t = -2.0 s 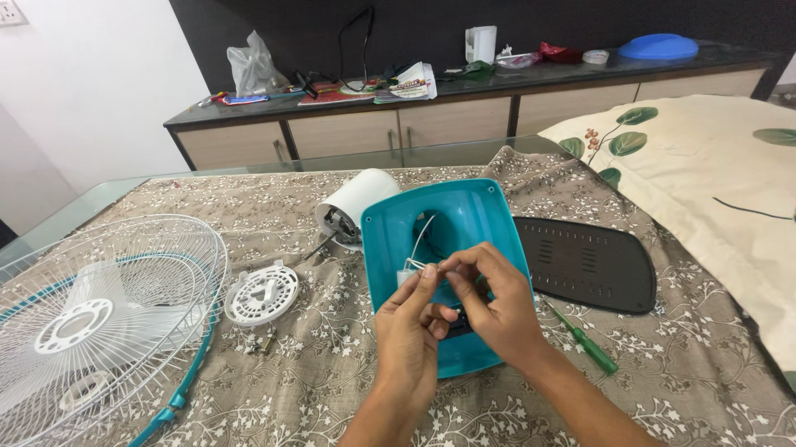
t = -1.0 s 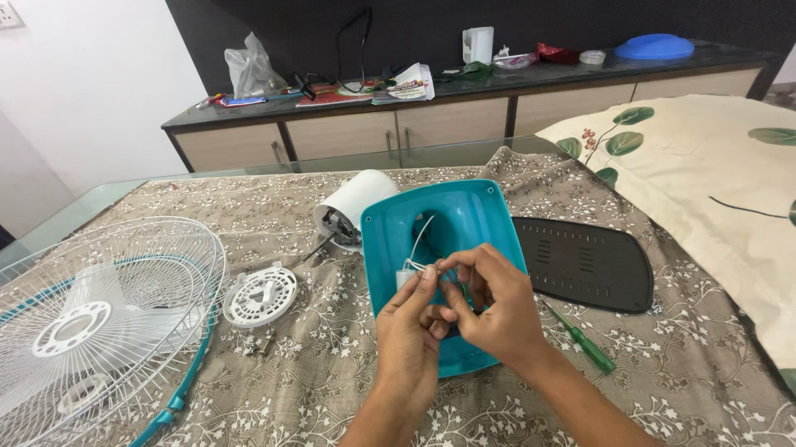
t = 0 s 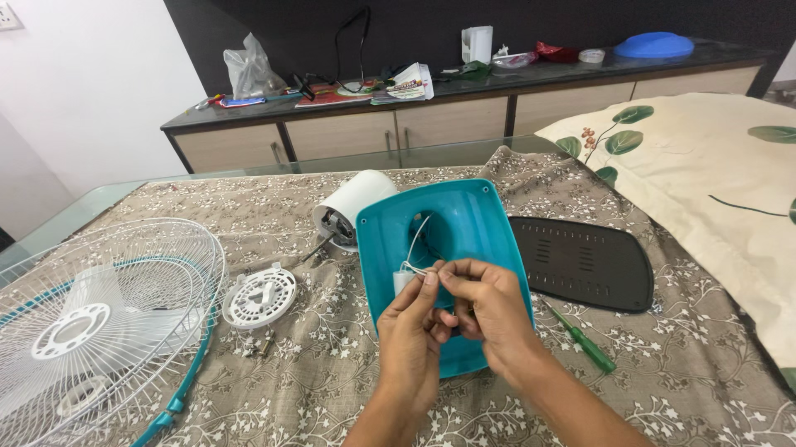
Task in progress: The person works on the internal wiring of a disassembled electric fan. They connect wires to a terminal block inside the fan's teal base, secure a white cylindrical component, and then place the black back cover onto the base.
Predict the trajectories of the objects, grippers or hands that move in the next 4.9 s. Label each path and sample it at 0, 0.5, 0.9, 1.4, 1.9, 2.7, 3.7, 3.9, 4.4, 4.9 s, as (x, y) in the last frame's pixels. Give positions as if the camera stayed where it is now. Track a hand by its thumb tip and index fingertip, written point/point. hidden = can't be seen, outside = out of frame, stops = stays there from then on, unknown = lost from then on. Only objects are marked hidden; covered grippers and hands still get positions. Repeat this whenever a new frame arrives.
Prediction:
left hand: (429, 275)/(446, 268) (425, 271)/(440, 264) (427, 270)/(442, 271) (425, 270)/(441, 265) (423, 270)/(437, 265) (428, 274)/(442, 270) (386, 272)/(382, 272) (328, 268)/(336, 264) (320, 272)/(348, 287) (345, 274)/(358, 294)
right hand: (446, 273)/(438, 277) (443, 281)/(448, 271) (446, 277)/(444, 265) (440, 272)/(436, 274) (446, 278)/(448, 258) (440, 277)/(440, 268) (533, 233)/(547, 213) (578, 223)/(580, 212) (624, 261)/(646, 249) (639, 280)/(647, 254)

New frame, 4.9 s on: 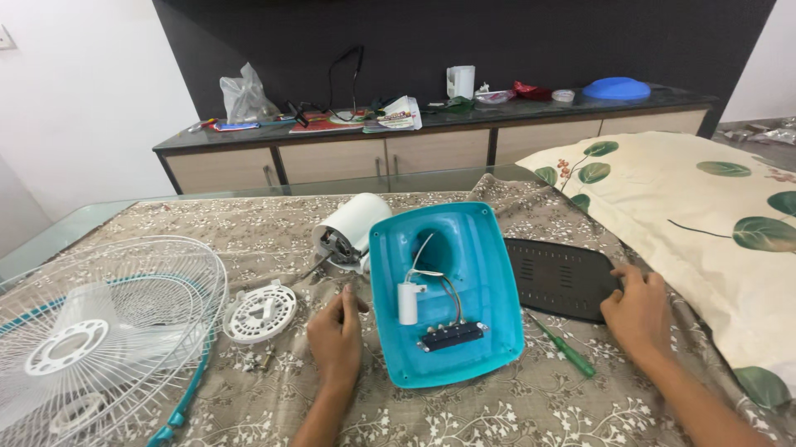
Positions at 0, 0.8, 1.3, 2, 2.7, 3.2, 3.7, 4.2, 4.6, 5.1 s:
black vented base cover: (557, 279) (557, 279) (565, 273) (554, 270) (583, 264) (580, 268) (594, 254) (594, 255) (564, 216) (465, 288)
left hand: (349, 288)/(360, 308) (348, 294)/(360, 311) (345, 294)/(362, 312) (362, 296)/(369, 316) (345, 294)/(358, 310) (315, 301)/(316, 284) (317, 305)/(322, 289) (317, 304)/(324, 288) (352, 297)/(355, 309) (402, 301)/(415, 280)
right hand: (614, 294)/(619, 271) (621, 305)/(643, 264) (617, 291)/(675, 255) (602, 270)/(600, 271) (623, 264)/(623, 267) (610, 270)/(607, 269) (610, 277)/(626, 257) (610, 279)/(630, 258) (593, 291)/(610, 275) (488, 387)/(466, 366)

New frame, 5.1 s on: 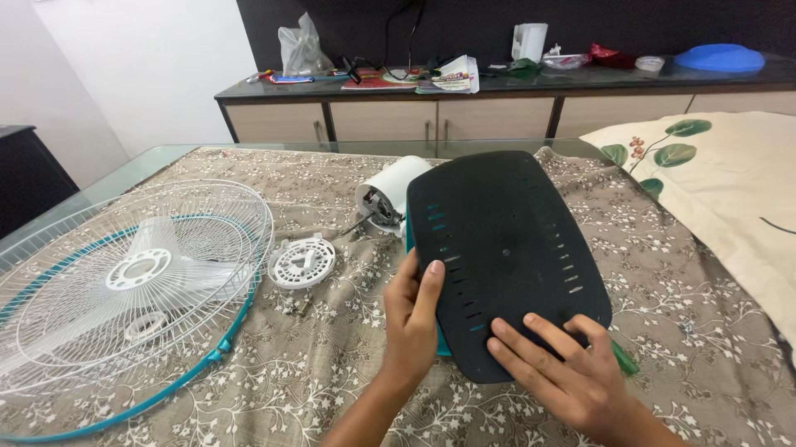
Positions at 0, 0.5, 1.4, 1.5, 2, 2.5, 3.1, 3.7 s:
black vented base cover: (506, 258) (510, 271) (490, 264) (489, 264) (487, 267) (485, 265) stops
left hand: (437, 263)/(453, 244) (427, 265)/(441, 244) (430, 264)/(406, 242) (427, 261)/(405, 245) (421, 262)/(406, 250) (417, 257)/(403, 248) (416, 254)/(404, 245) (419, 251)/(407, 240)
right hand: (516, 364)/(495, 339) (571, 296)/(620, 250) (553, 289)/(571, 243) (549, 289)/(567, 241) (546, 290)/(567, 242) (543, 289)/(562, 258) (540, 295)/(564, 250) (537, 294)/(560, 251)

